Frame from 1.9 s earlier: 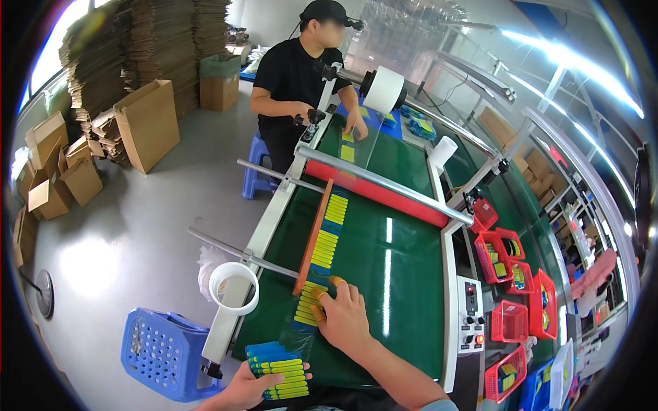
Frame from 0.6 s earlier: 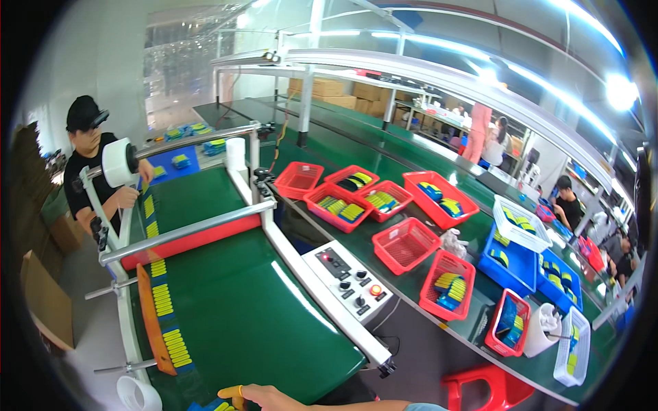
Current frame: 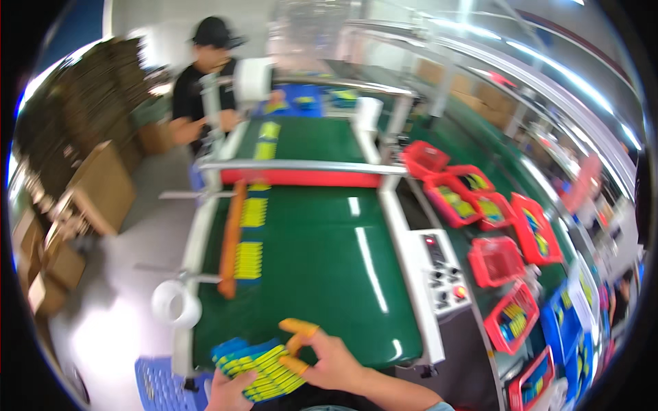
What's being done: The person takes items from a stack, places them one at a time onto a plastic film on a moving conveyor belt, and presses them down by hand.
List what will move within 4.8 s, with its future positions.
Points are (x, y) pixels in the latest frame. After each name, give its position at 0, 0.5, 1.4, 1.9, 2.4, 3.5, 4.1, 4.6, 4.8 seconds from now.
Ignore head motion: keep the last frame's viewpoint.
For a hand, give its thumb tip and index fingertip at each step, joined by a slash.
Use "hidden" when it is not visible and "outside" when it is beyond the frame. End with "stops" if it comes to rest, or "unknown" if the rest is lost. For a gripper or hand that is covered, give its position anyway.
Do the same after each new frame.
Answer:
stack of yellow and blue strip sheets: (257, 370) (230, 372) (243, 379) (246, 377) (243, 374) (225, 382) (221, 382) (225, 383) (236, 385)
yellow and blue strip sheet: hidden (226, 320) (212, 297) (227, 287) (211, 233) stops
yellow and blue strip sheet: hidden hidden hidden hidden hidden (237, 304) (230, 292) (230, 280) (203, 268)
left hand: (251, 368)/(250, 351) (237, 375)/(228, 352) (242, 380)/(244, 364) (245, 380)/(246, 362) (241, 375)/(235, 356) (233, 376)/(228, 362) (232, 379)/(226, 364) (238, 380)/(231, 365) (231, 382)/(237, 357)
right hand: (284, 358)/(285, 323) (270, 296)/(268, 267) (252, 300)/(263, 281) (254, 294)/(261, 270) (266, 289)/(268, 269) (260, 287)/(259, 274) (255, 278)/(254, 259) (258, 253)/(261, 236) (264, 257)/(264, 240)

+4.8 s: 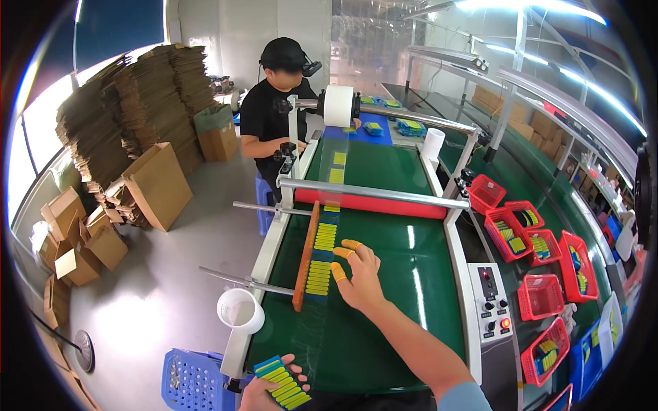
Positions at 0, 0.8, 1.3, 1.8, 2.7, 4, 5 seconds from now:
stack of yellow and blue strip sheets: (282, 383) (294, 374) (272, 372) (288, 388) (294, 386) (287, 381) (296, 375)
yellow and blue strip sheet: hidden hidden (326, 316) (322, 288) (322, 267) (330, 246) (338, 229)
left hand: (278, 380)/(290, 358) (298, 375)/(301, 359) (281, 373)/(282, 353) (295, 390)/(304, 373) (301, 390)/(310, 374) (298, 386)/(306, 371) (305, 385)/(313, 373)
right hand: (337, 268)/(339, 252) (318, 371)/(310, 345) (326, 307)/(327, 289) (323, 307)/(326, 287) (328, 292)/(337, 271) (330, 264)/(343, 234) (342, 252)/(350, 228)

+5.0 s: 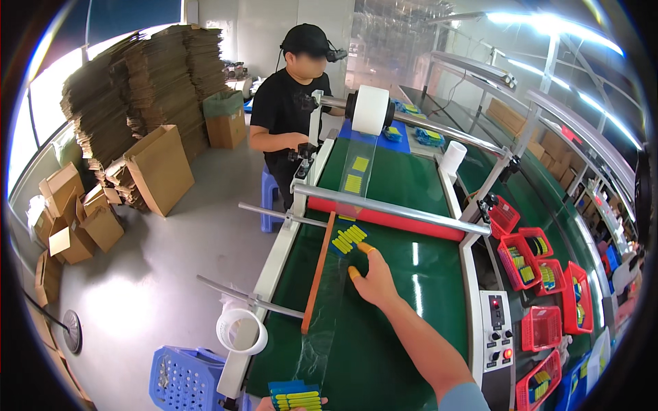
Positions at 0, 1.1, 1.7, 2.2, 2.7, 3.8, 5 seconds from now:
stack of yellow and blue strip sheets: (296, 398) outside (328, 408) (325, 398) (326, 390) (304, 366) (269, 386)
yellow and blue strip sheet: (349, 239) (369, 173) stops
left hand: (306, 408)/(315, 396) outside/(339, 409) outside/(345, 397) (331, 401)/(335, 392) (332, 395)/(341, 384) (313, 367)/(320, 356) (289, 390)/(286, 377)
right hand: (355, 270)/(366, 245) (385, 368)/(381, 348) (379, 389)/(372, 374) (355, 398)/(348, 382) (369, 325)/(365, 306) (350, 330)/(346, 314) (361, 264)/(371, 248)

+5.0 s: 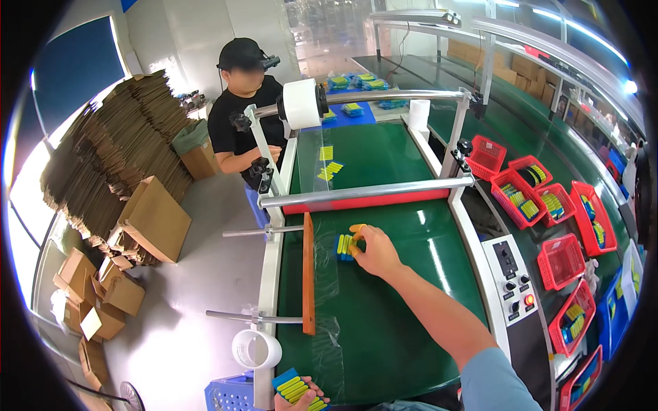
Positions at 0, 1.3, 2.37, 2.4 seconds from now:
yellow and blue strip sheet: (347, 247) (333, 253) (327, 246) (327, 246)
right hand: (350, 254)/(354, 235) (336, 249)/(335, 238) (325, 263)/(323, 245) (324, 262)/(322, 244)

